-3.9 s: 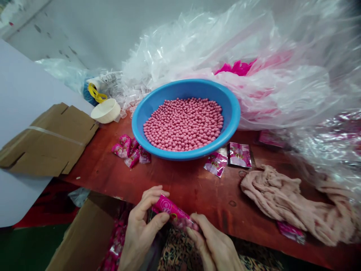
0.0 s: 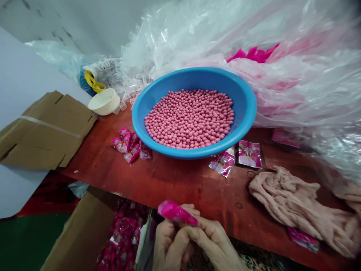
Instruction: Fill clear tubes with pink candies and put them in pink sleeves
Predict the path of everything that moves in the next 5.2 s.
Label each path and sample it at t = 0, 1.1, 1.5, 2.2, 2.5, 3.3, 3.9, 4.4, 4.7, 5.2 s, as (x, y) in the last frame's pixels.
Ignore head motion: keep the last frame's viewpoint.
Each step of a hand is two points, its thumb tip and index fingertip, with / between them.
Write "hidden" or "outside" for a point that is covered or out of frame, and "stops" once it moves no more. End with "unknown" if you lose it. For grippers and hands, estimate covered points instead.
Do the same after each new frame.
pink sleeved candy tube: (178, 214) (176, 206) (186, 210) (183, 210) (186, 209) (185, 209) (184, 210) (186, 213) (186, 211) (186, 209)
left hand: (189, 225)/(191, 215) (183, 214)/(187, 215) (188, 220)/(195, 219) (182, 216)/(187, 208) (186, 214)/(193, 207) (183, 207)/(194, 208) (181, 204)/(189, 202) (184, 205)/(192, 204) (183, 203)/(192, 205) (183, 200)/(192, 203)
right hand: (187, 229)/(173, 227) (199, 235)/(198, 228) (192, 233)/(185, 233) (193, 233)/(187, 219) (195, 231)/(187, 218) (189, 231)/(184, 226) (187, 226)/(181, 221) (186, 228)/(181, 224) (185, 227)/(182, 225) (187, 224)/(184, 224)

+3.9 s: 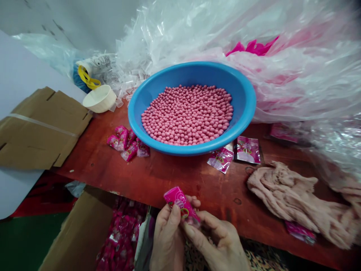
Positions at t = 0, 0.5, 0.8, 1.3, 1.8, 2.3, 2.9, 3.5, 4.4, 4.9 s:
pink sleeved candy tube: (183, 208) (185, 210) (184, 208) (185, 206) (185, 204) (185, 202) (187, 200) (187, 199) hidden hidden
left hand: (179, 201)/(188, 200) (182, 202)/(191, 202) (181, 200)/(190, 202) (181, 198)/(191, 200) (183, 197)/(190, 199) (183, 195)/(190, 197) (185, 193)/(193, 195) (183, 192)/(195, 195) (122, 127)/(120, 123) (133, 133)/(132, 133)
right hand: (186, 224)/(180, 218) (184, 226)/(180, 221) (184, 225)/(180, 222) (186, 221)/(183, 221) (185, 219)/(182, 224) (184, 216)/(182, 220) (186, 213)/(186, 222) (187, 214)/(187, 222) (148, 178)/(148, 167) (128, 165)/(128, 152)

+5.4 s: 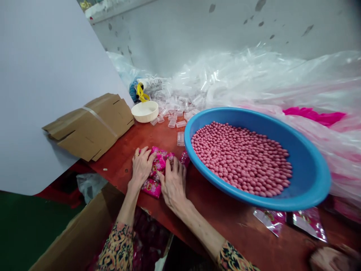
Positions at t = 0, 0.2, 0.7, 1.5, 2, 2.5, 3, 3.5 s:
pile of pink candy packets: (159, 170) (159, 174) (145, 191) (146, 195) (142, 202) hidden hidden hidden
left hand: (154, 153)/(153, 151) (151, 153)/(150, 148) (142, 169)/(146, 165) (137, 175)/(136, 167) (142, 175)/(145, 170) (104, 211)/(107, 206) (182, 145)/(178, 127) (191, 147)/(191, 145)
right hand: (161, 171)/(167, 160) (168, 165)/(175, 156) (146, 180)/(155, 169) (151, 186)/(160, 172) (146, 191)/(154, 176) (150, 209)/(145, 203) (186, 204)/(188, 192) (188, 204)/(187, 193)

